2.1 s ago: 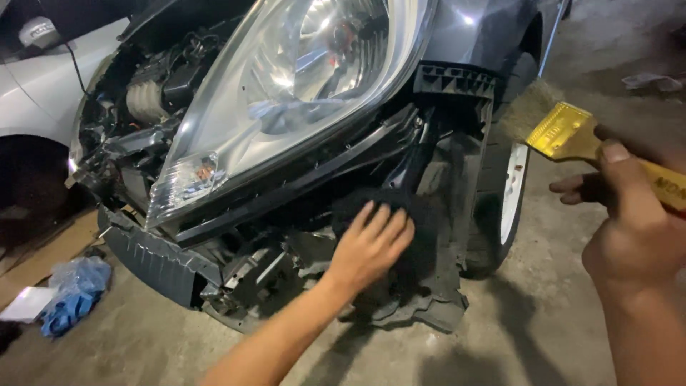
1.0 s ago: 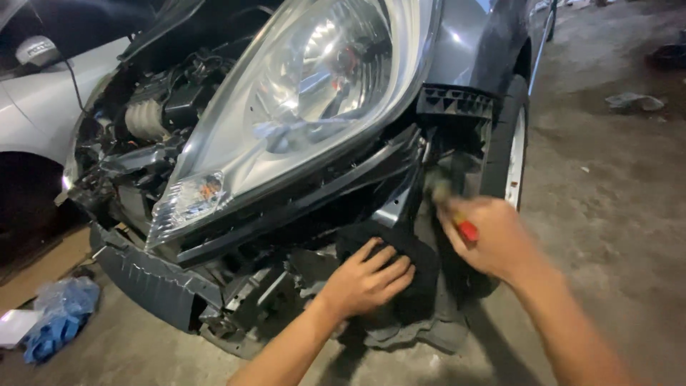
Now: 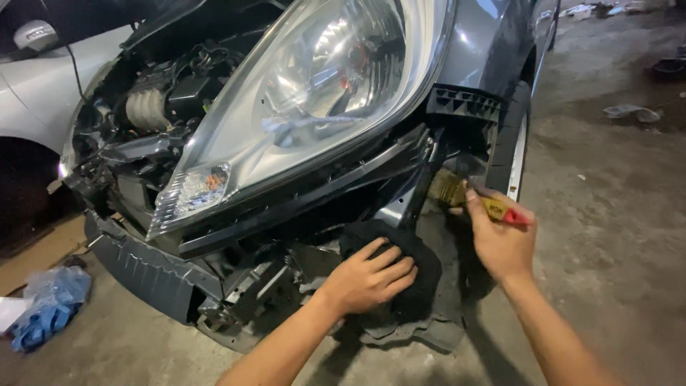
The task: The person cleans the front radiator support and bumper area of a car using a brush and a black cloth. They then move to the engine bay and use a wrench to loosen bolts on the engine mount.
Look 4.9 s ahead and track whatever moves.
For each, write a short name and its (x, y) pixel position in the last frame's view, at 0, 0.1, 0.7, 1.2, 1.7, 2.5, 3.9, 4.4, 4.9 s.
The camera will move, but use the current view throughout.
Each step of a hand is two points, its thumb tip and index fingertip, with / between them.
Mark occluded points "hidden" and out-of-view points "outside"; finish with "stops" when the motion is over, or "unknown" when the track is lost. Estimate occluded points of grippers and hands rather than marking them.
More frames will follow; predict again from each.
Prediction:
yellow paintbrush with red tip: (478, 200) (477, 200) (488, 193) (455, 279) (491, 234) (567, 212) (508, 171) (436, 171) (321, 213)
black cloth: (399, 263) (398, 263) (396, 264) (396, 261) (394, 258) (456, 206) (440, 261) (298, 248) (69, 198)
left hand: (405, 276)/(414, 273) (405, 275)/(413, 272) (402, 274)/(410, 270) (403, 277)/(413, 272) (407, 272)/(413, 264) (462, 228)/(460, 211) (461, 281)/(464, 268) (292, 278)/(287, 247) (69, 202)/(59, 193)
right hand: (461, 197)/(462, 201) (463, 196)/(467, 203) (485, 211)/(479, 197) (459, 294)/(471, 294) (475, 249)/(471, 247) (564, 213)/(566, 202) (494, 184)/(502, 166) (420, 189)/(421, 172) (320, 246)/(311, 215)

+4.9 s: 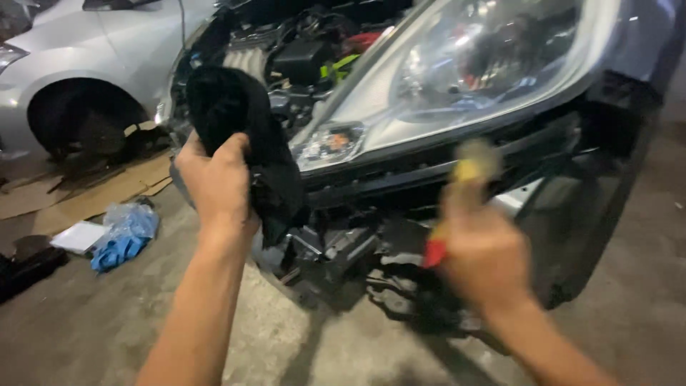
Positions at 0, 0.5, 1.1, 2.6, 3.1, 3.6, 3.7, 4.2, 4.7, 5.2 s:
yellow paintbrush with red tip: (461, 193) (418, 196) (382, 196) hidden hidden (428, 189) (370, 145) (244, 17) outside outside
black cloth: (244, 139) (109, 117) (208, 172) (549, 134) (332, 215) (274, 217) (265, 144) outside outside outside
left hand: (244, 143)/(238, 134) (134, 128)/(69, 101) (245, 207)/(220, 154) (585, 152)/(601, 147) (329, 215)/(339, 207) (265, 231)/(260, 242) (273, 183)/(269, 173) outside/(235, 3) outside outside
right hand: (452, 225)/(451, 193) (392, 207)/(396, 201) (363, 197)/(369, 196) unknown

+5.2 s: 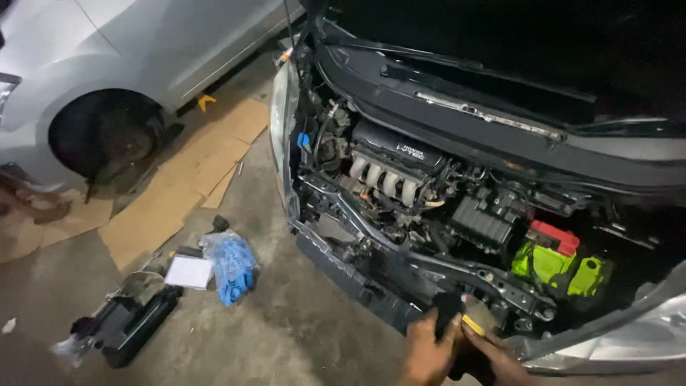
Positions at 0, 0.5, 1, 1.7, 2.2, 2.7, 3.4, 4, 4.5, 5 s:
yellow paintbrush with red tip: (472, 327) (478, 246) (574, 126) (537, 109) stops
black cloth: (450, 327) (453, 247) (555, 134) (540, 139) (582, 166) (548, 144) stops
silver ratchet wrench: (504, 117) (504, 117) (504, 117) (504, 117) (504, 117) (443, 93) (442, 98) (476, 195) (453, 215) (445, 215)
left hand: (457, 318)/(436, 311) (437, 255)/(430, 241) (433, 119)/(423, 83) (440, 113)/(430, 87) (437, 112)/(428, 86) (441, 110)/(417, 84) (435, 119)/(411, 83) (438, 116)/(416, 88) (437, 191)/(446, 186) (436, 184)/(451, 181)
right hand: (468, 334)/(448, 329) (478, 233)/(485, 231) (598, 103)/(608, 124) (537, 128)/(557, 125) (622, 155)/(642, 153) (438, 95)/(431, 93) (422, 94)/(426, 95) (463, 199)/(470, 186) (448, 217)/(450, 221) (441, 221)/(442, 227)

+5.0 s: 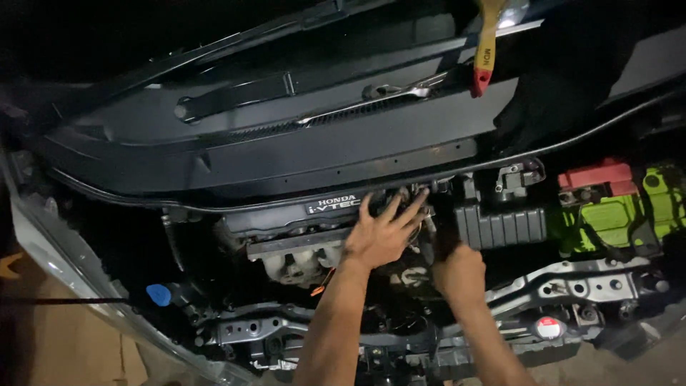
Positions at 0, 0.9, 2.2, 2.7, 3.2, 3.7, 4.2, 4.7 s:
right hand: (444, 258)/(450, 263) (456, 272)/(462, 271) (453, 269)/(456, 269) (445, 265)/(452, 282) (429, 261)/(427, 289) (450, 261)/(453, 285) (441, 271)/(440, 286) (436, 262)/(435, 281)

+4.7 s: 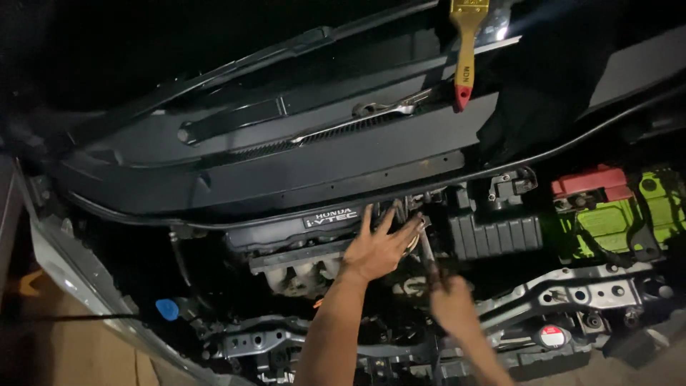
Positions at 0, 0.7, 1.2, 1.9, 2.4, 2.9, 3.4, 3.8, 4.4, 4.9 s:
silver ratchet wrench: (429, 254) (428, 252) (436, 252) (431, 254) (466, 251) (516, 226) (513, 231) (507, 232) (518, 228) (508, 228)
left hand: (402, 247)/(425, 224) (403, 253)/(425, 224) (402, 249)/(423, 223) (400, 245)/(425, 223) (426, 247)/(441, 219) (502, 192)/(487, 189) (505, 189)/(492, 193) (498, 194)/(490, 191) (500, 190)/(491, 189) (500, 192)/(490, 199)
right hand: (433, 271)/(434, 290) (430, 274)/(433, 288) (445, 263)/(441, 287) (435, 271)/(434, 297) (484, 262)/(467, 272) (529, 248)/(520, 244) (523, 247)/(513, 265) (515, 248)/(501, 252) (536, 251)/(534, 269) (516, 246)/(498, 247)

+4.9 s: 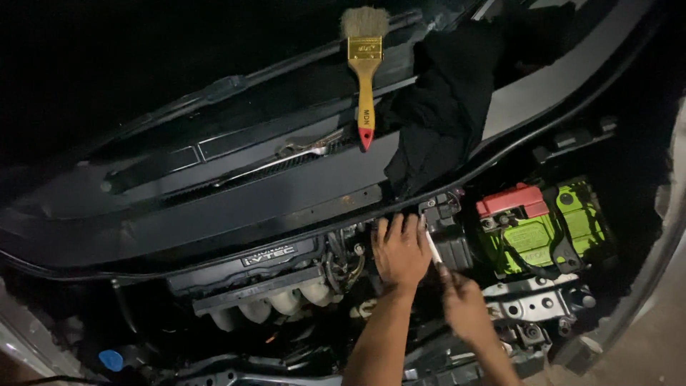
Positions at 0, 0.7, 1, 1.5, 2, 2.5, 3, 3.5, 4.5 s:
silver ratchet wrench: (435, 253) (437, 255) (442, 250) (434, 254) (451, 233) (453, 230) (440, 231) (453, 232) (451, 250)
left hand: (420, 220)/(414, 227) (418, 224)/(413, 228) (417, 221)/(412, 227) (420, 218)/(413, 225) (426, 210)/(411, 216) (429, 200)/(413, 201) (426, 201)/(417, 210) (428, 201)/(414, 207) (428, 208)/(411, 205)
right hand: (441, 271)/(428, 271) (443, 273)/(442, 289) (457, 271)/(459, 288) (437, 272)/(434, 291) (457, 242)/(461, 271) (461, 238)/(472, 278) (442, 247)/(439, 262) (460, 238)/(468, 275) (458, 255)/(473, 275)

